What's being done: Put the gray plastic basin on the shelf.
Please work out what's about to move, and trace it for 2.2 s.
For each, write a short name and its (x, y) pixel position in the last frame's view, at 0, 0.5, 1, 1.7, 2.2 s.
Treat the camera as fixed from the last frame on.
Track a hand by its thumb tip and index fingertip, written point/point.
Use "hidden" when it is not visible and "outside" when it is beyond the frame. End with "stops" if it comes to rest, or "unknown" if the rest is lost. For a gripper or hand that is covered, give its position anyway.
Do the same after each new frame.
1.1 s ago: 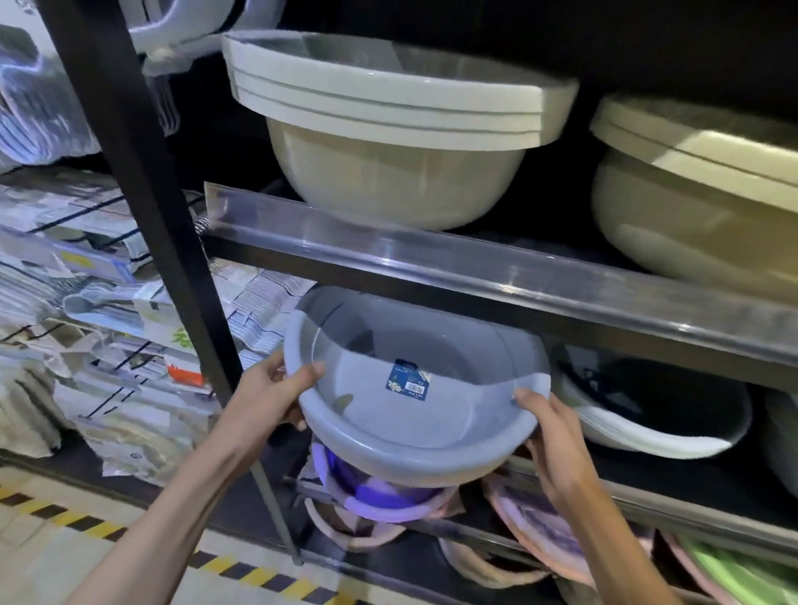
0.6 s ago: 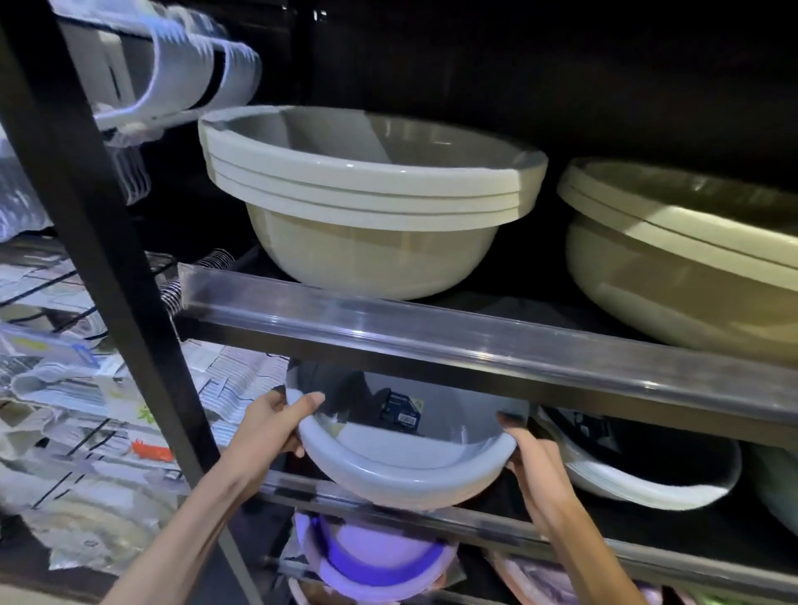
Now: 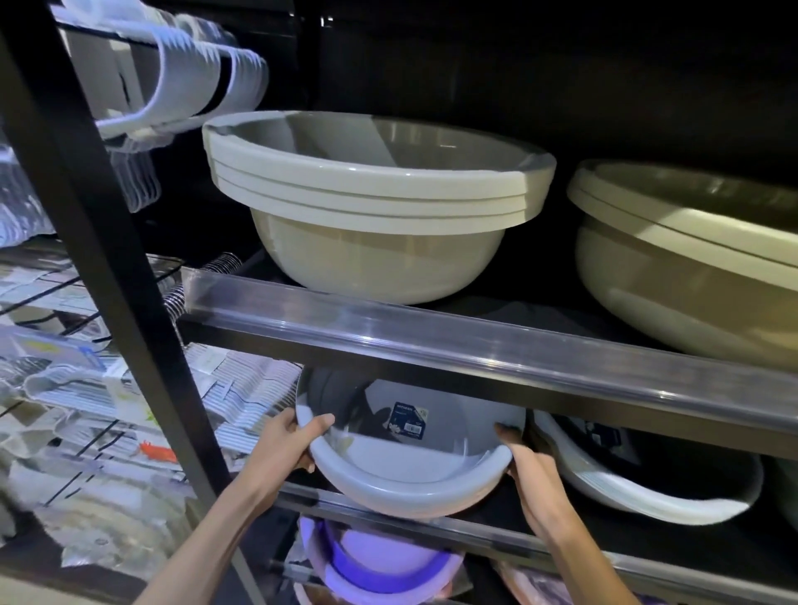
gray plastic basin (nested with a pink one): (409, 437) (408, 436) (406, 419) (407, 401) (404, 407)
left hand: (331, 417)/(319, 431) (340, 461)/(323, 421) (344, 442)/(332, 418) (356, 417)/(330, 422) (346, 453)/(319, 422)
right hand: (493, 440)/(483, 440) (461, 486)/(496, 450) (465, 460)/(471, 456) (463, 437)/(474, 422) (472, 470)/(503, 450)

